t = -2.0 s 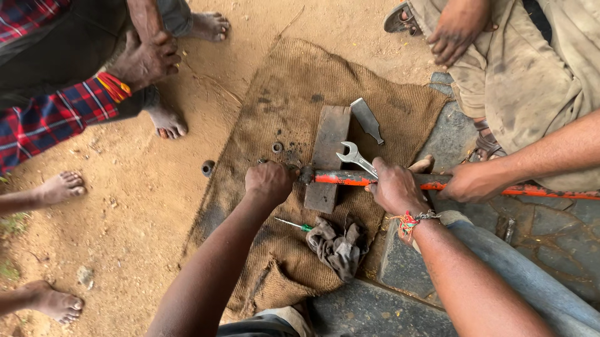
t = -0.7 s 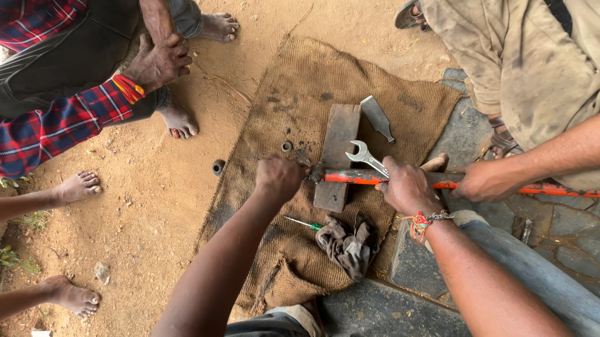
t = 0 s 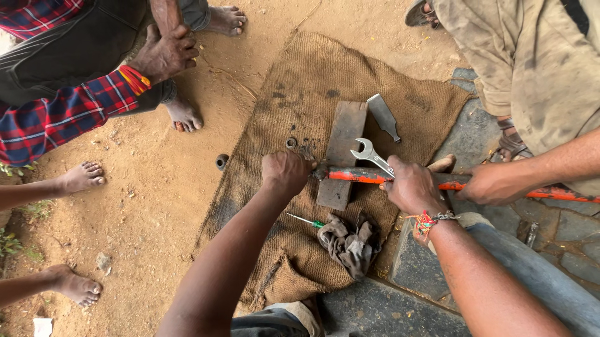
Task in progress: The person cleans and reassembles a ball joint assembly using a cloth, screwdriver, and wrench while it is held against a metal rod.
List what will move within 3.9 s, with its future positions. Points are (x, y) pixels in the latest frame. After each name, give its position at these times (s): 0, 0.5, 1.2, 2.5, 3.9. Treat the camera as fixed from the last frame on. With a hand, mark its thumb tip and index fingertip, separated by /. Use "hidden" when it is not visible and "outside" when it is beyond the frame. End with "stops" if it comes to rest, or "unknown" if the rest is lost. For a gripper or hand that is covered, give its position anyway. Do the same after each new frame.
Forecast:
long orange tie rod: (483, 185) (487, 187) (469, 182) (467, 189) (465, 191)
left hand: (307, 169)/(289, 177) (301, 175)/(297, 166) (311, 179)/(297, 167) (317, 174)/(301, 169) (274, 194)/(281, 184)

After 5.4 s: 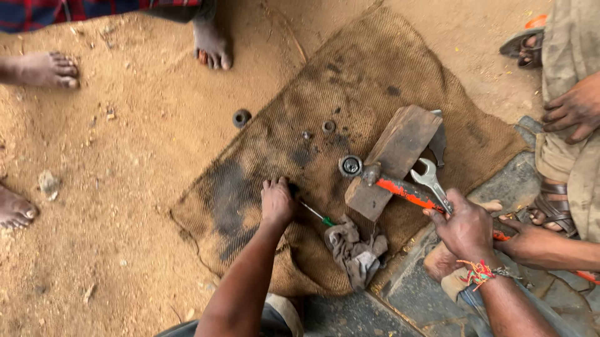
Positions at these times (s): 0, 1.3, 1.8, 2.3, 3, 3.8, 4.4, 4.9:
silver open-end wrench: (440, 194) (442, 194) (442, 195) (442, 195) (444, 196) (445, 195) (448, 193) (386, 233)
steel ball stud: hidden hidden hidden hidden hidden (355, 160) (337, 149) (317, 179)
long orange tie rod: (506, 241) (510, 239) (512, 240) (515, 240) (521, 242) (521, 243) (523, 235) (566, 232)
left hand: (306, 191)/(287, 177) (346, 181)/(336, 177) (344, 177)/(341, 169) (334, 158)/(324, 155) (328, 154)/(348, 159) (360, 175)/(352, 155) (340, 162)/(338, 164) (321, 186)/(317, 187)
right hand: (426, 210)/(444, 204) (428, 212)/(446, 207) (428, 214)/(446, 206) (429, 215)/(448, 207) (429, 215)/(447, 209) (429, 214)/(448, 206) (432, 209)/(448, 202) (385, 251)/(395, 236)

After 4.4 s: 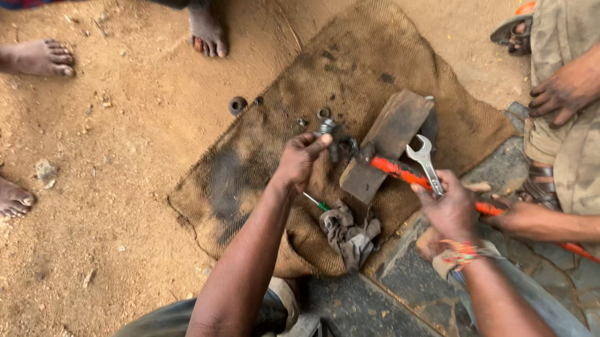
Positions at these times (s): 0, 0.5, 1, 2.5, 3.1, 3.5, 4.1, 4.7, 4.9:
silver open-end wrench: (430, 172) (371, 213) (386, 227) stops
grey cleaning rag: (350, 233) (350, 233) (335, 227) (405, 333) outside outside (379, 283) outside outside
steel ball stud: (325, 129) (304, 162) (310, 162) (534, 186) (489, 247) (409, 301) (392, 279) (443, 265) (459, 246)
long orange tie rod: (497, 213) outside stops
left hand: (328, 141)/(326, 144) (309, 168)/(304, 170) (318, 167)/(305, 166) (316, 242)/(323, 237) (310, 243)/(334, 233) (408, 265)/(403, 247) (377, 208)/(385, 206) (435, 295)/(446, 268) (371, 241)/(400, 243)
right hand: (416, 188)/(430, 181) (370, 230)/(379, 216) (345, 243)/(346, 235) (518, 204)/(494, 210) (490, 270)/(470, 269) (401, 318)/(419, 315) (397, 308)/(397, 307) (441, 294)/(440, 299) (465, 275)/(468, 276)

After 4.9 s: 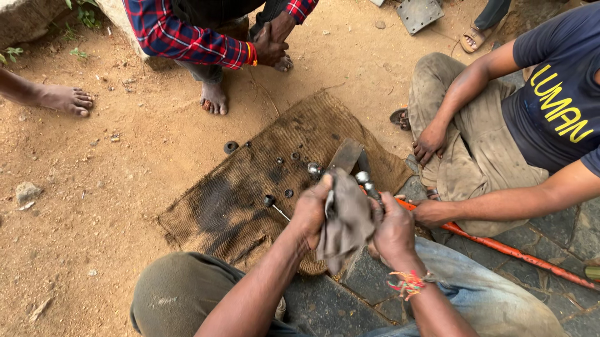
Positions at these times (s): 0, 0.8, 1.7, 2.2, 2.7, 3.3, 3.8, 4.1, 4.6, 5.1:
grey cleaning rag: (344, 220) (342, 239) (366, 194) (348, 191) (347, 191) (366, 189) (347, 211) (347, 228) (372, 192) (360, 224)
steel ball stud: (368, 186) (358, 232) (367, 220) (383, 212) (365, 216) (371, 180) (376, 202) (378, 214) (383, 233) (375, 245)
left hand: (326, 179)/(341, 189) (356, 212)/(357, 205) (357, 201)/(364, 186) (321, 172)/(349, 178) (352, 178)/(348, 163) (366, 198)/(371, 182) (354, 187)/(355, 180) (363, 205)/(365, 201) (371, 225)/(375, 208) (368, 218)/(366, 201)
right hand: (374, 203)/(377, 205) (362, 241)/(372, 237) (375, 231)/(365, 251) (397, 223)/(382, 246) (358, 220)/(370, 222) (370, 206)/(371, 201) (393, 224)/(402, 214) (378, 229)/(378, 206) (379, 235)/(375, 249) (360, 252)/(371, 249)

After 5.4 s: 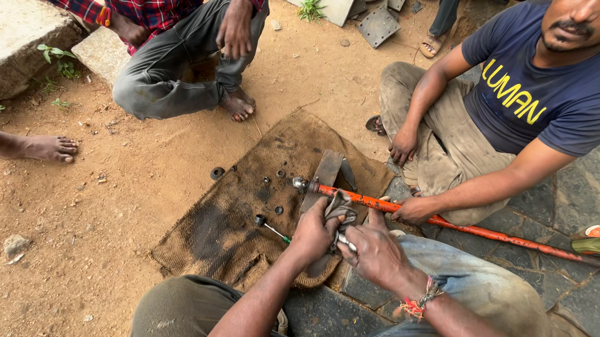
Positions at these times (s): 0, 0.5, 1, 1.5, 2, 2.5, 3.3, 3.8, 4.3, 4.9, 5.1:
grey cleaning rag: (337, 222) (332, 223) (323, 211) (330, 225) (311, 224) (302, 227) (292, 214) (278, 242) stops
steel ball stud: (347, 242) (338, 252) (355, 223) (350, 231) (334, 232) (317, 218) (314, 209) (326, 196) (328, 193) (326, 190) (322, 190)
left hand: (342, 218)/(335, 202) (332, 219)/(326, 204) (325, 219)/(328, 201) (339, 224)/(340, 216) (319, 218)/(317, 219) (307, 202)/(308, 209) (304, 197)/(308, 192) (296, 222)/(295, 222) (299, 224)/(295, 215) (298, 219)/(294, 212) (300, 214)/(295, 211)
right hand: (338, 248)/(350, 245) (339, 248)/(342, 240) (350, 233)/(352, 242) (343, 242)/(346, 242) (327, 245)/(326, 249) (322, 226)/(326, 215) (320, 225)/(311, 210) (320, 215)/(322, 203) (324, 211)/(324, 200) (328, 208)/(320, 198) (332, 205)/(317, 197)

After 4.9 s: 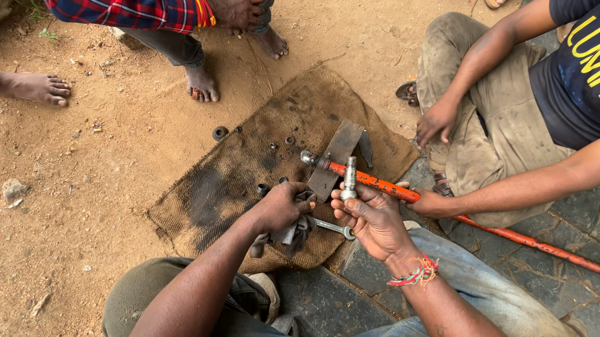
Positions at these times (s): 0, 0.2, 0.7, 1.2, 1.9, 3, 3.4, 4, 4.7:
grey cleaning rag: (289, 232) (288, 230) (299, 216) (302, 209) (281, 234) (233, 236) (221, 239) (231, 244) (284, 211)
steel ball stud: (350, 179) (346, 181) (326, 193) (342, 178) (343, 145) (319, 148) (293, 200) (278, 183) (247, 171)
left hand: (313, 206)/(309, 195) (315, 202)/(310, 194) (322, 191)/(327, 193) (304, 170)/(309, 173) (313, 213)/(306, 214) (288, 236)/(278, 231) (286, 245)/(273, 232) (289, 256)/(281, 243) (282, 215)/(278, 210)
right hand: (350, 202)/(342, 187) (356, 201)/(338, 187) (344, 207)/(323, 199) (335, 202)/(328, 191) (342, 169)/(350, 153) (333, 162)/(319, 165) (298, 204)/(297, 210) (282, 189)/(279, 191) (293, 207)/(286, 215)

